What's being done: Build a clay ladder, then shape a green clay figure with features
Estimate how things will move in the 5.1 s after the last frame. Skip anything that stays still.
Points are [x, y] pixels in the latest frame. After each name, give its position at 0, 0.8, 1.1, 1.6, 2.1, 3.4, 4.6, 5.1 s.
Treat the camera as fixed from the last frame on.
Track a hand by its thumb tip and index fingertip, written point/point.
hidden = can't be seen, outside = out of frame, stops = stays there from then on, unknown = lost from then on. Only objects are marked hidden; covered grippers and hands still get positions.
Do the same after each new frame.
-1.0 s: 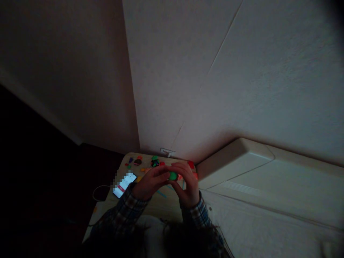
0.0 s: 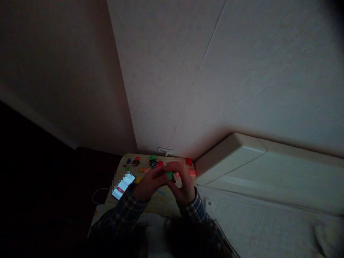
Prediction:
green clay figure: [169, 176] [167, 177] [169, 177] [171, 177] [169, 182] [166, 186] [151, 169] [148, 168]
left hand: [168, 177]/[173, 173] [164, 175]/[170, 174] [167, 176]/[172, 175] [170, 174]/[172, 173] [165, 180]/[172, 182] [162, 181]/[168, 187] [145, 169]/[152, 163] [144, 169]/[150, 164]
right hand: [166, 178]/[165, 171] [165, 180]/[164, 171] [166, 180]/[165, 172] [167, 180]/[166, 171] [165, 186]/[165, 177] [161, 189]/[162, 181] unknown

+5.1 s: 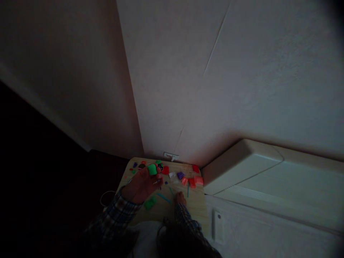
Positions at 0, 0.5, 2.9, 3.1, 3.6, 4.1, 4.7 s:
green clay figure: [152, 170] [161, 172] [151, 165] [151, 164] [152, 166] [155, 168] [159, 171]
teal plastic sculpting tool: [188, 190] hidden [179, 174] [177, 174] [182, 166] [191, 161] [201, 173]
left hand: [148, 170]/[155, 166] [157, 172]/[162, 168] [147, 164]/[151, 163] [148, 163]/[151, 162] [147, 165]/[154, 164] unknown

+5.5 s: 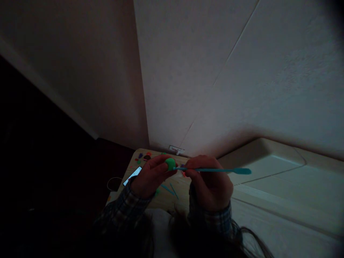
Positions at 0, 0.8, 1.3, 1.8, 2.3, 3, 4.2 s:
green clay figure: [170, 164] [171, 163] [169, 162] [168, 160] [168, 160] [172, 170] [173, 172]
teal plastic sculpting tool: [213, 170] [212, 175] [208, 177] [204, 180] [203, 178] hidden [222, 180]
left hand: [167, 164]/[170, 158] [172, 165]/[171, 158] [172, 164]/[170, 158] [170, 164]/[167, 158] [171, 164]/[168, 158] [168, 170]/[174, 169] [171, 172]/[177, 170]
right hand: [186, 170]/[187, 170] [184, 170]/[183, 171] [184, 168]/[179, 172] [179, 169]/[181, 173] [178, 167]/[180, 172] unknown

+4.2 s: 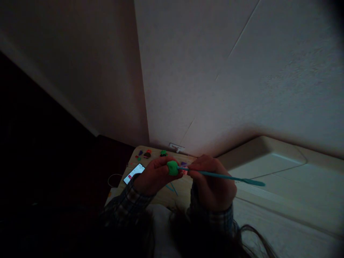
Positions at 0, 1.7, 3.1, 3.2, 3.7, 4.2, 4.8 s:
green clay figure: [173, 168] [179, 172] [167, 159] [167, 158] [166, 158] [167, 159] [169, 160]
teal plastic sculpting tool: [221, 176] hidden [213, 175] [213, 177] [210, 182] [212, 182] [216, 184]
left hand: [170, 168]/[177, 167] [174, 171]/[181, 171] [171, 162]/[165, 154] [171, 162]/[165, 154] [169, 162]/[165, 153] [171, 163]/[167, 155] [172, 164]/[169, 156]

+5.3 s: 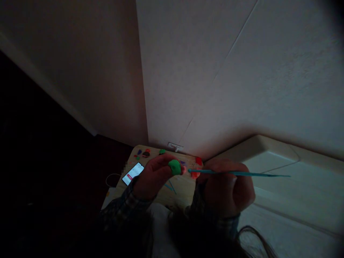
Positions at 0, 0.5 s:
left hand: [176, 166]/[175, 164] [178, 172]/[179, 172]
right hand: [229, 172]/[213, 171] [220, 173]/[207, 172]

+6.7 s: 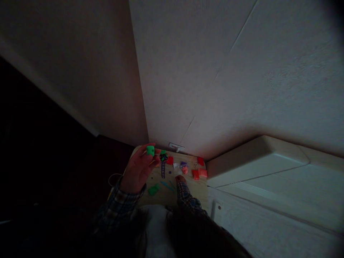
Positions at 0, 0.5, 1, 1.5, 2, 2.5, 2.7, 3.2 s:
green clay figure: [150, 150] [150, 151] [158, 152] [171, 161] [169, 163] [169, 166] [166, 164] [170, 165]
small purple clay piece: [170, 172] [172, 160] [174, 149] [177, 155] [173, 160] [173, 163] [169, 161] [175, 161]
left hand: [152, 156]/[152, 146] [153, 155]/[152, 147] [162, 156]/[161, 149] [176, 168]/[174, 156] [173, 170]/[170, 157] [173, 172]/[173, 161] [170, 171]/[170, 158] [174, 171]/[174, 159]

